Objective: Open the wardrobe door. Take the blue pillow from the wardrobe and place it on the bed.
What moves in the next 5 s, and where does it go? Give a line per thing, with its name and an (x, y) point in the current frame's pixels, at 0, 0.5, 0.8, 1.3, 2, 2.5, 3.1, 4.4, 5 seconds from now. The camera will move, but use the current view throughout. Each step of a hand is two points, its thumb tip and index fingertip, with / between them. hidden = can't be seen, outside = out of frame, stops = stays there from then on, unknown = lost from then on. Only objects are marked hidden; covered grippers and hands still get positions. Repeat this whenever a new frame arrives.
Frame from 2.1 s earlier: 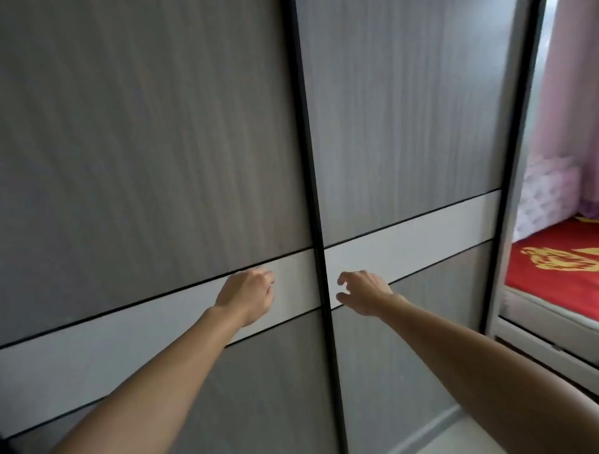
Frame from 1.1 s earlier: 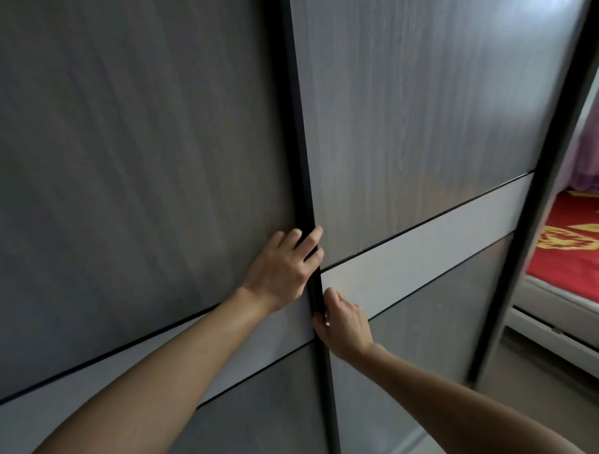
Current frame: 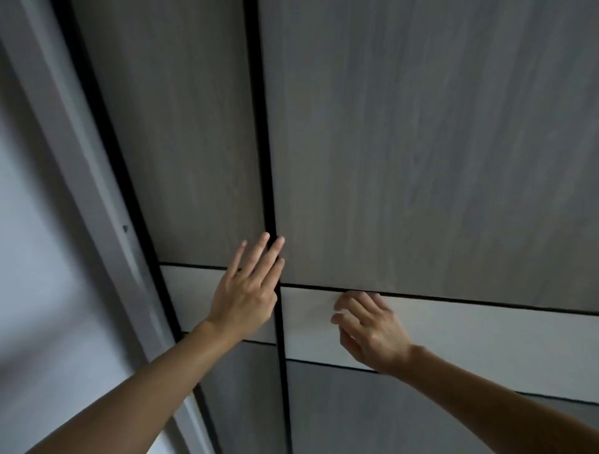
gray sliding wardrobe door with white stripe: (435, 234) (359, 222) (320, 222) (329, 237) outside stops
blue pillow with butterfly: hidden hidden hidden hidden (576, 403) (576, 403) (576, 403) (554, 398) (579, 396)
left hand: (268, 282)/(277, 257) (180, 279)/(185, 242) (147, 278)/(152, 245) (139, 290)/(132, 280) outside outside outside (537, 399)/(523, 381) (564, 375)/(544, 362)
right hand: (343, 321)/(338, 320) (305, 320)/(290, 307) (269, 312)/(248, 291) (259, 321)/(240, 299) outside outside outside (556, 365)/(557, 366) outside

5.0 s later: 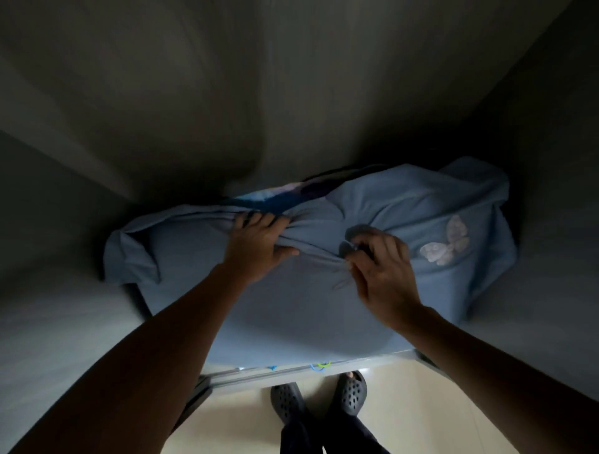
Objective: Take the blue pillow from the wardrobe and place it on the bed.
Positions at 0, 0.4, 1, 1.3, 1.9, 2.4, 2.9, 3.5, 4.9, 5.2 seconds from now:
blue pillow with butterfly: (314, 276) (313, 315) outside outside hidden hidden hidden outside outside outside
left hand: (298, 248)/(283, 222) (280, 293)/(275, 296) outside outside unknown
right hand: (354, 254)/(350, 252) (338, 283)/(344, 242) (380, 447)/(389, 436) outside unknown

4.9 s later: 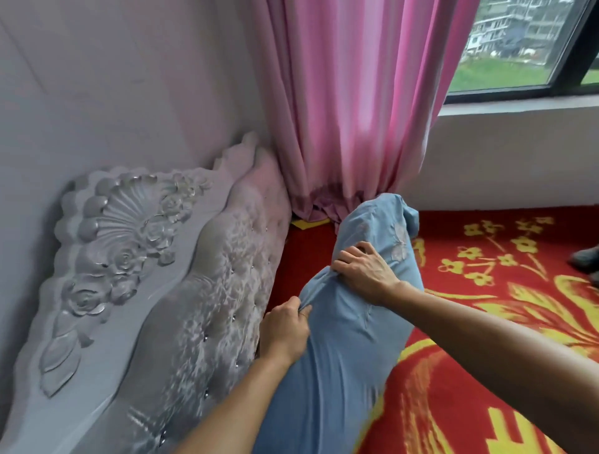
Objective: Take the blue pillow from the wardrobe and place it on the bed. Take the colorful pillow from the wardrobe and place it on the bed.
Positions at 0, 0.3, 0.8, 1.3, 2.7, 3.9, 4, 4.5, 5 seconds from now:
blue pillow with butterfly: (337, 342) (329, 330) (314, 335) (327, 272) (326, 278) stops
left hand: (308, 303)/(298, 316) (308, 299)/(303, 306) (283, 300)/(276, 302) (294, 245)/(284, 237) (285, 378)/(279, 372) outside outside outside unknown
right hand: (340, 273)/(340, 271) (353, 295)/(362, 282) (357, 341)/(353, 359) (363, 259)/(375, 259) (335, 357)/(335, 349) outside outside outside unknown

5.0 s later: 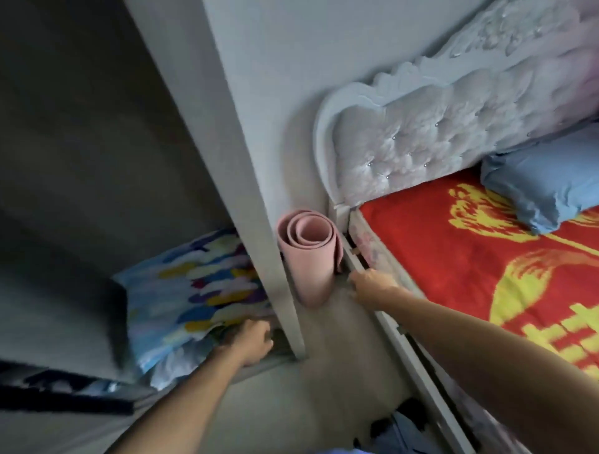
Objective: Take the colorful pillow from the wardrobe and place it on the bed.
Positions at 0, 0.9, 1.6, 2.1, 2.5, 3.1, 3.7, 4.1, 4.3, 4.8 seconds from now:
colorful patterned pillow: (197, 290) (197, 290) (197, 290) (198, 280) (177, 265) (132, 341) (198, 392) (374, 431) (434, 439) (507, 341)
left hand: (273, 338)/(268, 333) (101, 399)/(99, 400) (175, 343)/(172, 324) (181, 321)/(173, 297) (145, 281)/(143, 271) (89, 366)/(83, 350) (155, 395)/(156, 374) (339, 423)/(343, 401) (407, 421)/(405, 398) (487, 307)/(490, 297)
right hand: (350, 292)/(351, 287) (182, 331)/(185, 321) (226, 325)/(216, 298) (215, 297)/(211, 286) (179, 253)/(179, 247) (144, 320)/(152, 311) (219, 400)/(232, 383) outside/(448, 438) outside/(533, 447) outside

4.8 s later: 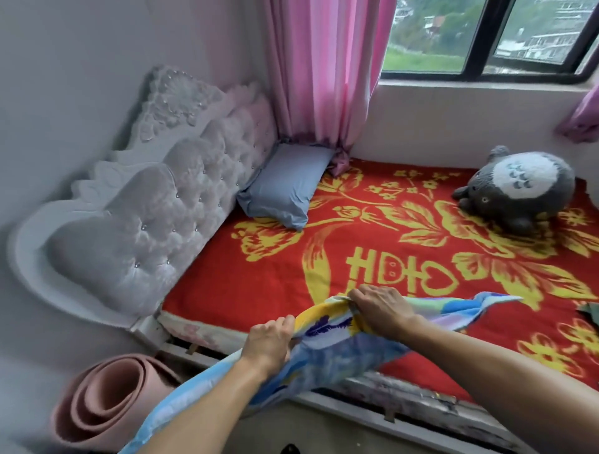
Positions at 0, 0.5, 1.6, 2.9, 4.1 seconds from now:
colorful patterned pillow: (323, 346) (291, 239) (311, 281) (250, 232) (243, 237)
left hand: (292, 338)/(290, 328) (274, 236)/(272, 230) (289, 269)/(289, 267) (229, 229)/(226, 219) (222, 278)/(220, 279)
right hand: (355, 302)/(353, 297) (318, 212)/(318, 210) (354, 298)/(358, 293) (271, 232)/(285, 222) (270, 279)/(273, 279)

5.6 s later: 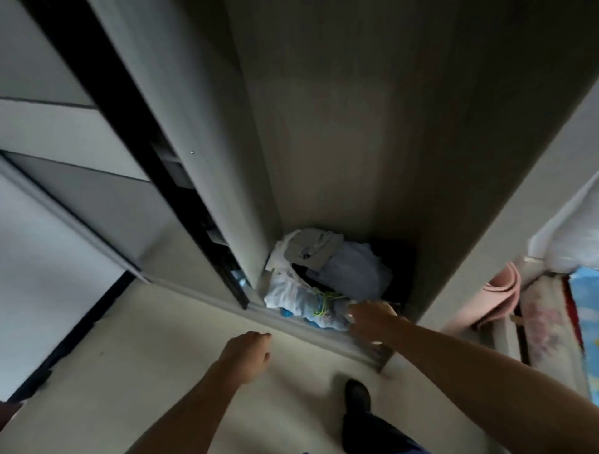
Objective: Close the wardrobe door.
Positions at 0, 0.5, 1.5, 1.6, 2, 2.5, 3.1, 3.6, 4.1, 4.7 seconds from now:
gray sliding wardrobe door with white stripe: (94, 168) (94, 168) outside outside outside (63, 67) (161, 89) (228, 91) (290, 96) (323, 87)
left hand: (269, 350)/(266, 342) (179, 265)/(180, 257) (65, 62)/(62, 78) (66, 61)/(60, 77) (64, 90)/(68, 84) (69, 90)/(70, 70) (145, 103)/(146, 74) (219, 110)/(229, 78) (271, 110)/(294, 83) (300, 103)/(329, 72)
right hand: (350, 324)/(352, 317) (242, 255)/(244, 253) (147, 199)/(144, 194) (148, 203)/(144, 196) (155, 203)/(156, 199) (197, 188)/(210, 188) (237, 140)/(275, 155) (322, 154)/(367, 166) (387, 162)/(428, 182) (395, 185)/(434, 187)

